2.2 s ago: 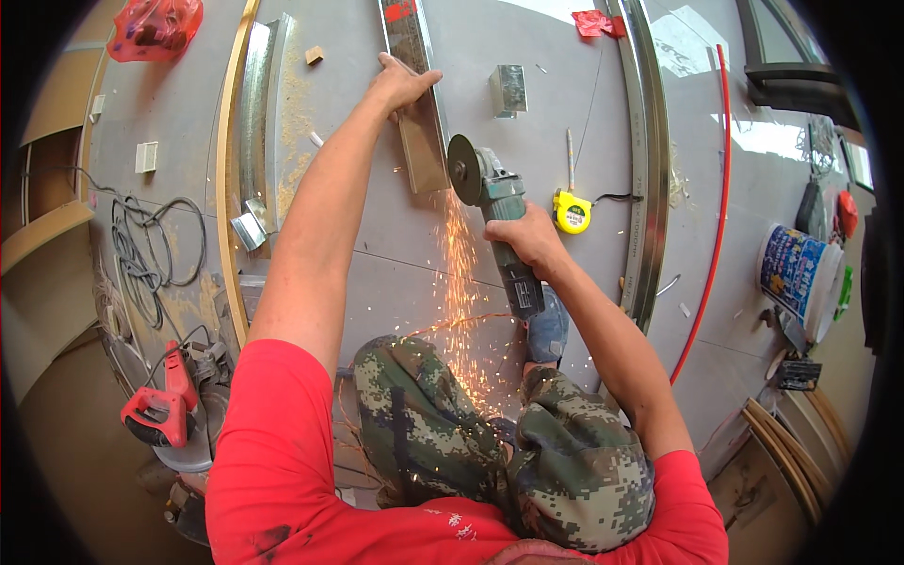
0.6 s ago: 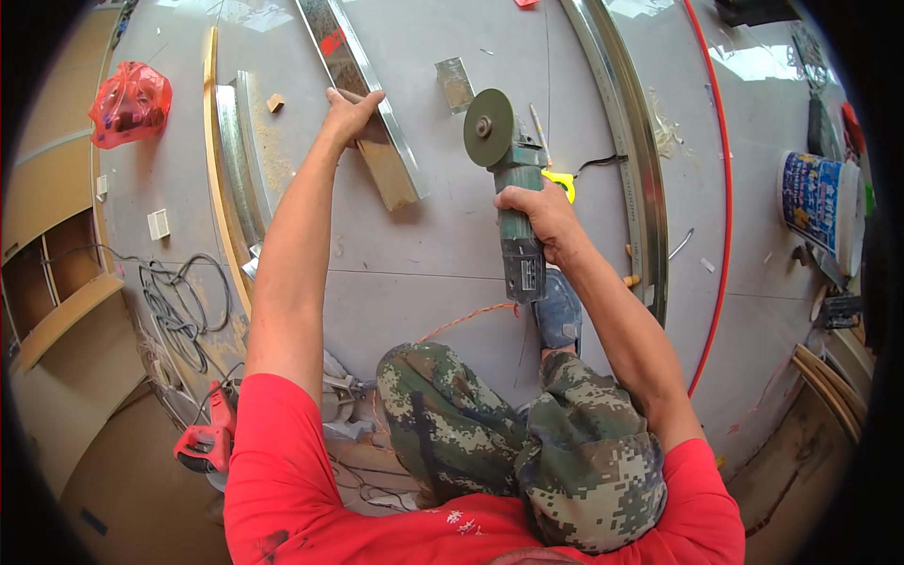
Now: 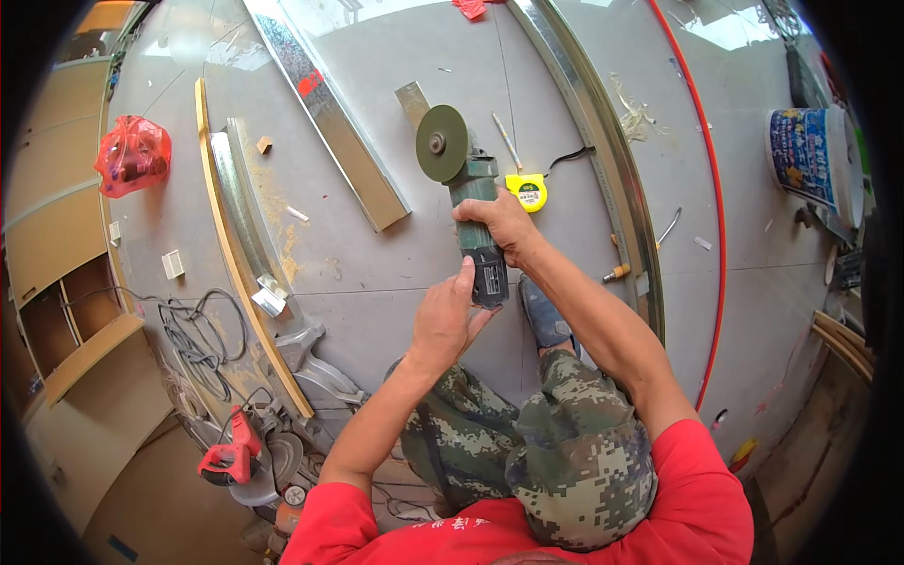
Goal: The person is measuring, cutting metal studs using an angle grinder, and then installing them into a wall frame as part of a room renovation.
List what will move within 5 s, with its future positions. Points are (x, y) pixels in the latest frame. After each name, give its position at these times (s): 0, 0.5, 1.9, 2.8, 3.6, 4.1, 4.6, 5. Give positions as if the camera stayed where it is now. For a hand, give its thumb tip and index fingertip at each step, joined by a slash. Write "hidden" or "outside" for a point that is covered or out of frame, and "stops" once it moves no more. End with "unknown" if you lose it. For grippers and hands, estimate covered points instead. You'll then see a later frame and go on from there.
green angle grinder: (472, 201) (428, 214) (329, 239) stops
long notched galvanized metal channel: (322, 107) (322, 107) (322, 107) (92, 307) hidden hidden hidden hidden
yellow tape measure: (527, 192) (527, 192) (519, 176) (600, 202) hidden hidden hidden hidden
left hand: (490, 312)/(472, 259) (471, 319)/(431, 281) (357, 193)/(306, 194) (163, 497)/(222, 417) unknown
right hand: (462, 211)/(466, 205) (408, 237)/(419, 215) (520, 187)/(526, 163) (607, 158)/(535, 175) unknown

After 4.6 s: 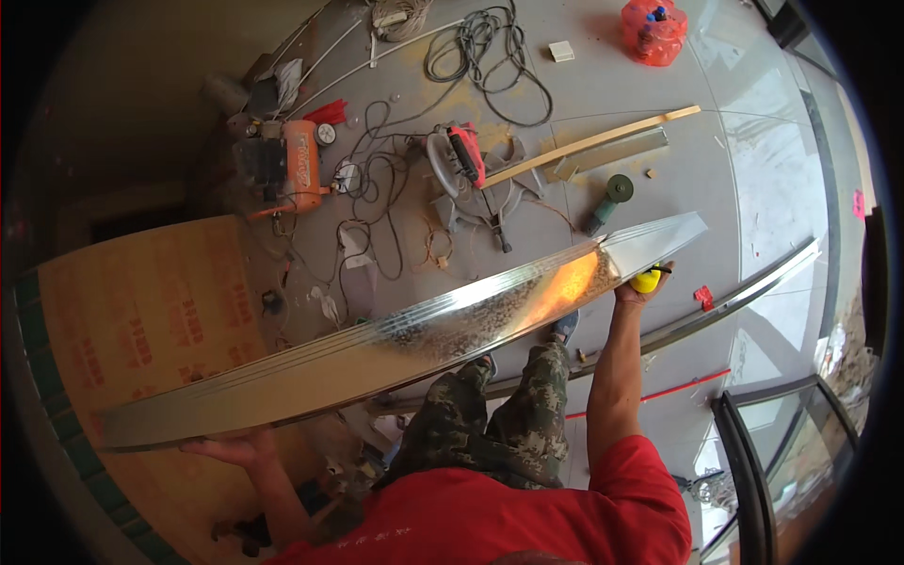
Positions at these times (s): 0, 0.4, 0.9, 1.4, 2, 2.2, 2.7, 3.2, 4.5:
long notched galvanized metal channel: (452, 322) (337, 434) (212, 436) (190, 405) (153, 339) (149, 323) (143, 282) (134, 251) (122, 203)
yellow tape measure: (646, 280) (647, 352) (236, 382) (166, 344) (136, 273) (135, 263) (130, 258) (125, 242) (115, 200)
left hand: (182, 450)/(185, 389) (209, 478)/(211, 457) (229, 484)/(232, 472) (237, 479)/(240, 470) (199, 441)/(202, 433) (188, 421)/(192, 412) (176, 376)/(178, 369) (153, 335)/(156, 332) (132, 279)/(135, 277)
right hand: (671, 268)/(651, 241) (680, 322)/(646, 265) (195, 366)/(203, 330) (145, 332)/(150, 322) (123, 266)/(133, 257) (124, 256)/(133, 249) (124, 252)/(128, 250) (122, 240)/(126, 234) (114, 200)/(117, 197)

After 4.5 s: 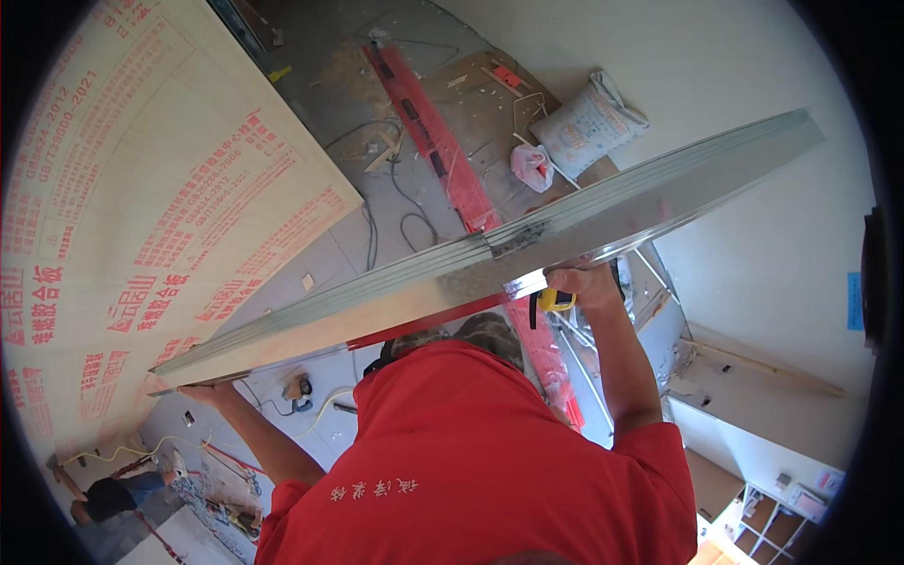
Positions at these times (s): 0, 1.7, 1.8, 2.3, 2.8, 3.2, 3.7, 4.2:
long notched galvanized metal channel: (494, 260) (646, 255) (677, 251) (616, 134) outside outside outside (159, 17)
yellow tape measure: (555, 298) (664, 282) (683, 291) (650, 181) outside outside outside (158, 2)
left hand: (168, 375)/(169, 349) (265, 132)/(285, 121) (359, 68)/(364, 68) (403, 11)/(423, 14) outside (287, 11)/(288, 13) (235, 12)/(238, 13) (177, 42)/(184, 43)
right hand: (555, 279)/(546, 238) (640, 274)/(631, 270) (666, 285)/(654, 272) (628, 168)/(626, 159) outside outside outside (151, 15)/(155, 12)

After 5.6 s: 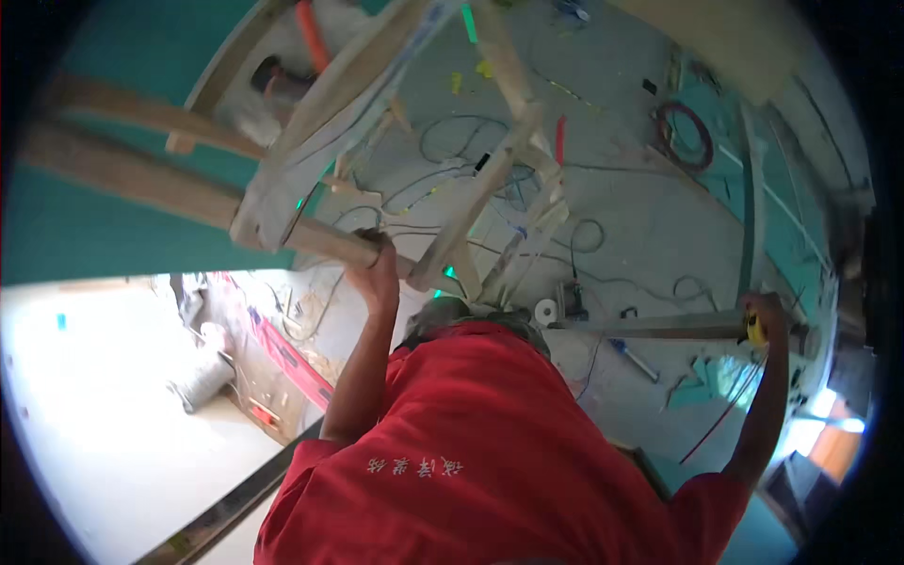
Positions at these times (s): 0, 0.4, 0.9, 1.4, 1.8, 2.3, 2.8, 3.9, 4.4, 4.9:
long notched galvanized metal channel: (746, 319) (767, 273) (767, 232) (763, 120) (727, 45) outside outside hidden hidden outside
yellow tape measure: (754, 329) (776, 291) (774, 242) (775, 133) (745, 52) outside hidden hidden hidden outside
wooden A-frame stepladder: (374, 162) (357, 179) (350, 231) (311, 223) (347, 142) (315, 152) (294, 209) (286, 226) stops
left hand: (388, 239)/(371, 232) (344, 238)/(333, 234) (314, 338)/(309, 328) (311, 342)/(295, 336) (529, 162)/(514, 152) (356, 104)/(355, 107) (271, 140)/(278, 137) (469, 139)/(465, 140) (477, 158)/(476, 159) (469, 146)/(471, 148)
right hand: (746, 298)/(750, 309) (767, 257)/(768, 266) (761, 213)/(766, 221) (755, 110)/(755, 105) (725, 37)/(720, 26) outside outside unknown

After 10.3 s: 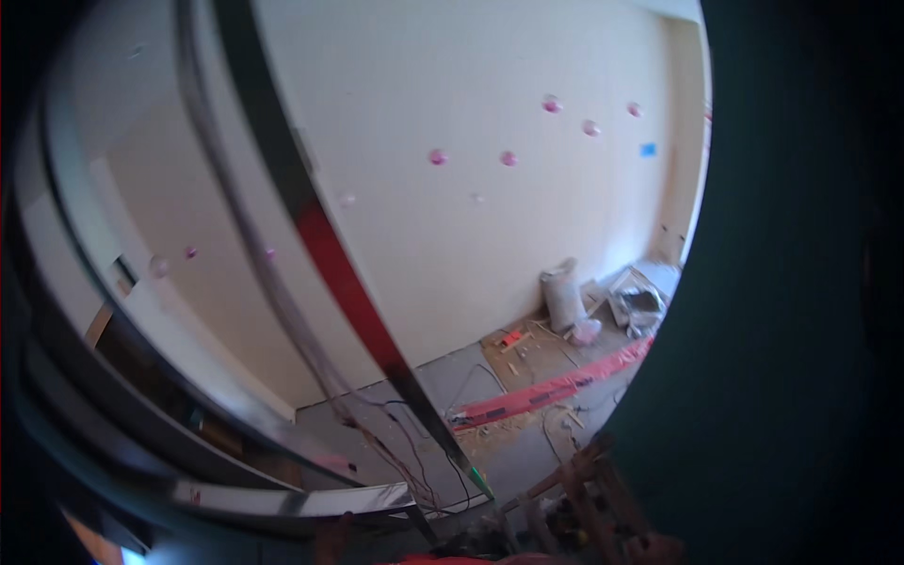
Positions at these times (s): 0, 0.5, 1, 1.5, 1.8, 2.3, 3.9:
long notched galvanized metal channel: (381, 499) (380, 493) (410, 459) (446, 438) (474, 426) (482, 361) (675, 334)
left hand: (350, 504)/(350, 509) (335, 518)/(330, 509) (347, 502)/(346, 503) (394, 480)/(383, 481) (422, 476)/(410, 462) (514, 461)/(510, 450) outside
right hand: (633, 544)/(644, 545) (633, 553)/(647, 549) (637, 516)/(642, 511) (639, 513)/(647, 493) (642, 527)/(655, 504) (598, 333)/(543, 242) outside/(653, 0)

